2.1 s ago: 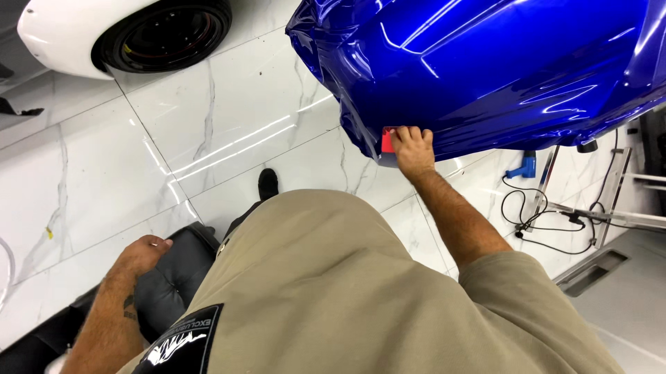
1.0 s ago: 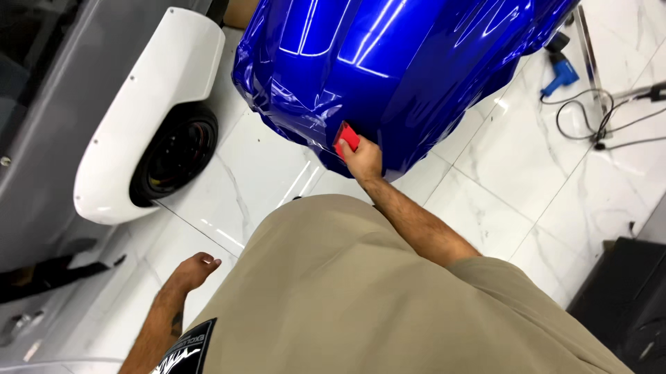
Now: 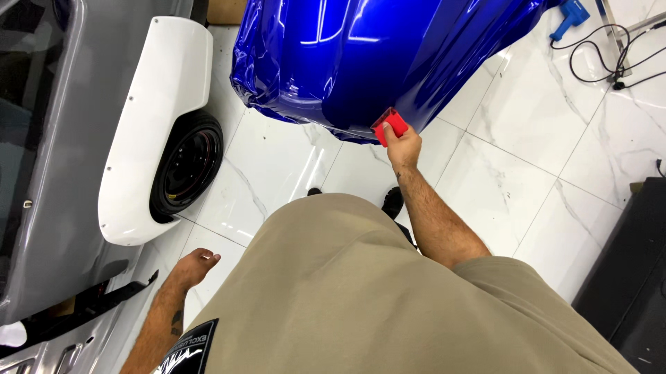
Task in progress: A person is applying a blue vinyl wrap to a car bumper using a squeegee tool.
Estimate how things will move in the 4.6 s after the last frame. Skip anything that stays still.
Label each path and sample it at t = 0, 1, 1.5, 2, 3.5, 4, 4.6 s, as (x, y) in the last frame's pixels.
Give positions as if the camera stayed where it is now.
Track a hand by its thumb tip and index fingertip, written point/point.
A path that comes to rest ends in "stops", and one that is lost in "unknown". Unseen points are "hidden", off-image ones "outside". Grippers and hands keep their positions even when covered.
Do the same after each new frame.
red squeegee: (389, 126) (506, 151) (361, 78) (364, 117) (360, 114) (363, 116) (354, 124)
left hand: (219, 255)/(211, 255) (382, 176)/(377, 174) (396, 215)/(396, 219) (405, 216)/(405, 219) (456, 237)/(458, 240) (465, 237)/(464, 240) (466, 238)/(466, 241)
right hand: (383, 124)/(391, 125) (500, 148)/(504, 143) (377, 80)/(355, 66) (373, 109)/(353, 118) (365, 107)/(346, 118) (366, 110)/(352, 122) (360, 121)/(341, 128)

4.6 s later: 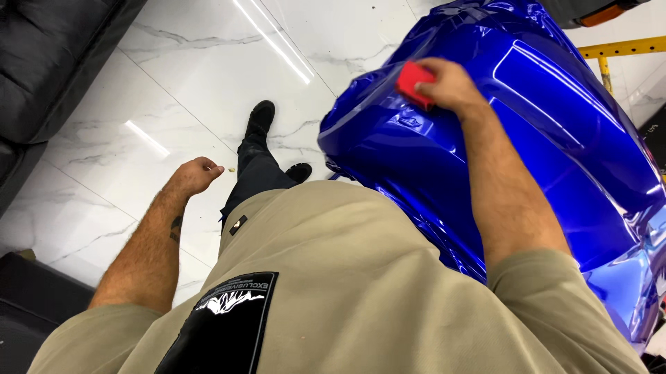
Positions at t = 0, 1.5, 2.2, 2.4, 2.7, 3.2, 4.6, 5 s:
red squeegee: (415, 83) (370, 74) (407, 78) (409, 77) (423, 89) (434, 97) (440, 91) (439, 94)
blue vinyl wrap sheet: (520, 161) (479, 215) (476, 203) (483, 203) (487, 198) (492, 196) (494, 189) (496, 192)
left hand: (223, 168)/(215, 169) (370, 76)/(374, 67) (405, 81)/(412, 75) (408, 80)/(414, 75) (421, 91)/(428, 85) (431, 98)/(442, 91) stops
right hand: (417, 90)/(416, 68) (368, 181)/(390, 177) (381, 180)/(391, 166) (384, 177)/(393, 163) (385, 182)/(391, 165) (380, 182)/(394, 162) (377, 179)/(398, 153) (376, 180)/(398, 154)

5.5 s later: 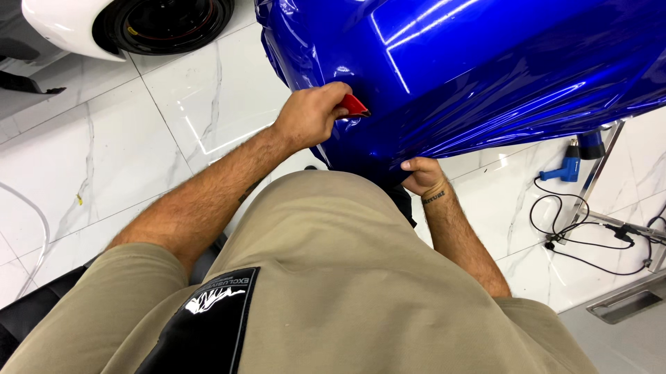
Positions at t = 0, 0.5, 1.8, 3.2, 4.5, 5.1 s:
red squeegee: (352, 106) (353, 109) (342, 117) (316, 95) (347, 113) (334, 136)
blue vinyl wrap sheet: (463, 62) (465, 62) (461, 60) (469, 55) (465, 48) (471, 61)
left hand: (351, 109)/(349, 97) (351, 113)/(346, 105) (341, 124)/(334, 115) (324, 97)/(316, 89) (353, 115)/(340, 109) (350, 103)/(341, 127)
right hand: (402, 168)/(388, 134) (400, 170)/(385, 136) (403, 162)/(385, 129) (398, 158)/(385, 129) (402, 159)/(390, 128) (406, 150)/(413, 137)

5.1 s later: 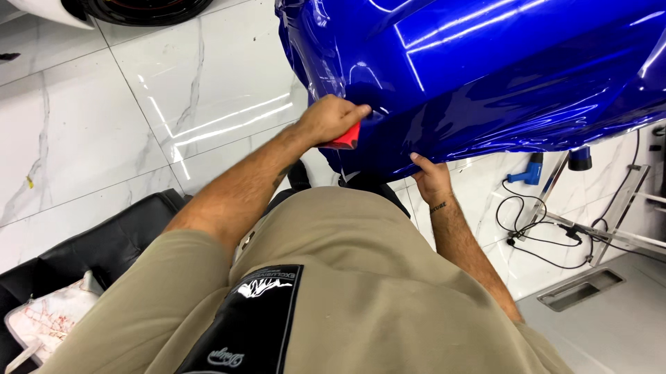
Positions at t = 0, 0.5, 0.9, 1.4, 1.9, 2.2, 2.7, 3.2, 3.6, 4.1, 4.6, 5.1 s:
red squeegee: (344, 135) (344, 140) (341, 141) (272, 178) (308, 170) (392, 134) (401, 124) (405, 130) (398, 125) (459, 153) (503, 162) outside
blue vinyl wrap sheet: (479, 73) (474, 74) (473, 70) (480, 70) (493, 68) (488, 65) (514, 65) (506, 74) (500, 71) (569, 48) stops
left hand: (365, 104)/(352, 127) (371, 121)/(357, 126) (363, 127)/(355, 127) (298, 163)/(289, 167) (337, 150)/(330, 147) (431, 118)/(432, 46) (438, 108)/(444, 37) (438, 107)/(446, 38) (433, 104)/(443, 38) (478, 108)/(472, 105) (434, 162)/(434, 160) (413, 170)/(407, 168)
right hand: (410, 153)/(416, 140) (411, 157)/(415, 146) (411, 157)/(414, 145) (409, 169)/(412, 152) (426, 159)/(427, 150) (418, 152)/(415, 146) (438, 167)/(427, 169) (427, 166)/(425, 155) (420, 164)/(417, 161) (453, 201)/(448, 168) (512, 164)/(514, 134) outside

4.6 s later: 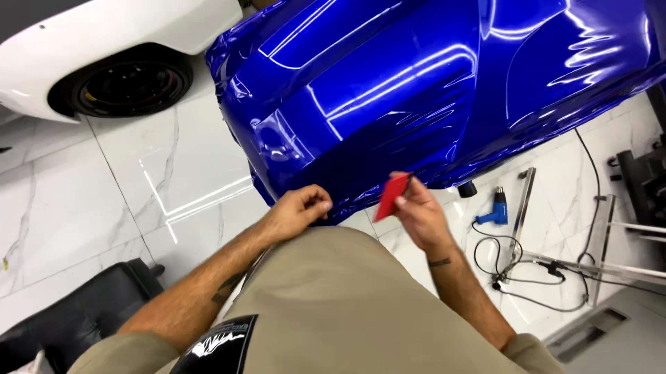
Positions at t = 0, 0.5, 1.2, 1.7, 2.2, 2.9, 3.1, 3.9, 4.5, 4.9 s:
red squeegee: (391, 196) (523, 93) (379, 73) (320, 145) (328, 171) (292, 161) (287, 167) (287, 187) (263, 190) (280, 184)
blue vinyl wrap sheet: (427, 93) (427, 93) (427, 93) (427, 93) (427, 93) (376, 109) (370, 118) (355, 119) (352, 124) (354, 127)
left hand: (329, 202)/(330, 200) (316, 211)/(315, 210) (379, 215)/(380, 219) (369, 226)/(368, 228) (367, 214)/(367, 212) (360, 203)/(365, 207) (339, 214)/(354, 206) (338, 205)/(340, 203) stops
right hand: (397, 197)/(396, 172) (506, 109)/(507, 84) (383, 81)/(378, 64) (332, 148)/(323, 131) (336, 169)/(321, 161) (296, 162)/(276, 155) (292, 167)/(266, 160) (293, 183)/(272, 184) (274, 191)/(247, 189) (286, 180)/(266, 183)

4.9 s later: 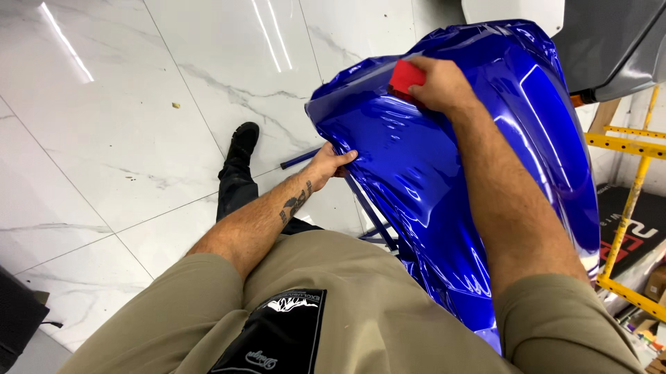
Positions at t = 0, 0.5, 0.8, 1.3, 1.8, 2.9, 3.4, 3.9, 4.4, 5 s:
red squeegee: (408, 81) (365, 98) (348, 98) (391, 80) (400, 102) (452, 104) (449, 104) (430, 105) (397, 108) (396, 94)
left hand: (359, 153)/(353, 146) (357, 157)/(348, 150) (357, 159)/(349, 148) (355, 160)/(347, 148) (355, 160)/(344, 152) (360, 138)/(368, 143) (366, 154)/(368, 146) (366, 152)/(368, 146) (366, 157)/(368, 149) (368, 157)/(373, 147)
right hand: (415, 91)/(410, 62) (371, 104)/(361, 82) (357, 101)/(344, 78) (399, 86)/(385, 65) (416, 101)/(398, 91) (452, 112)/(465, 81) (448, 114)/(460, 85) (431, 118)/(444, 84) (406, 119)/(401, 93) (409, 101)/(390, 75)

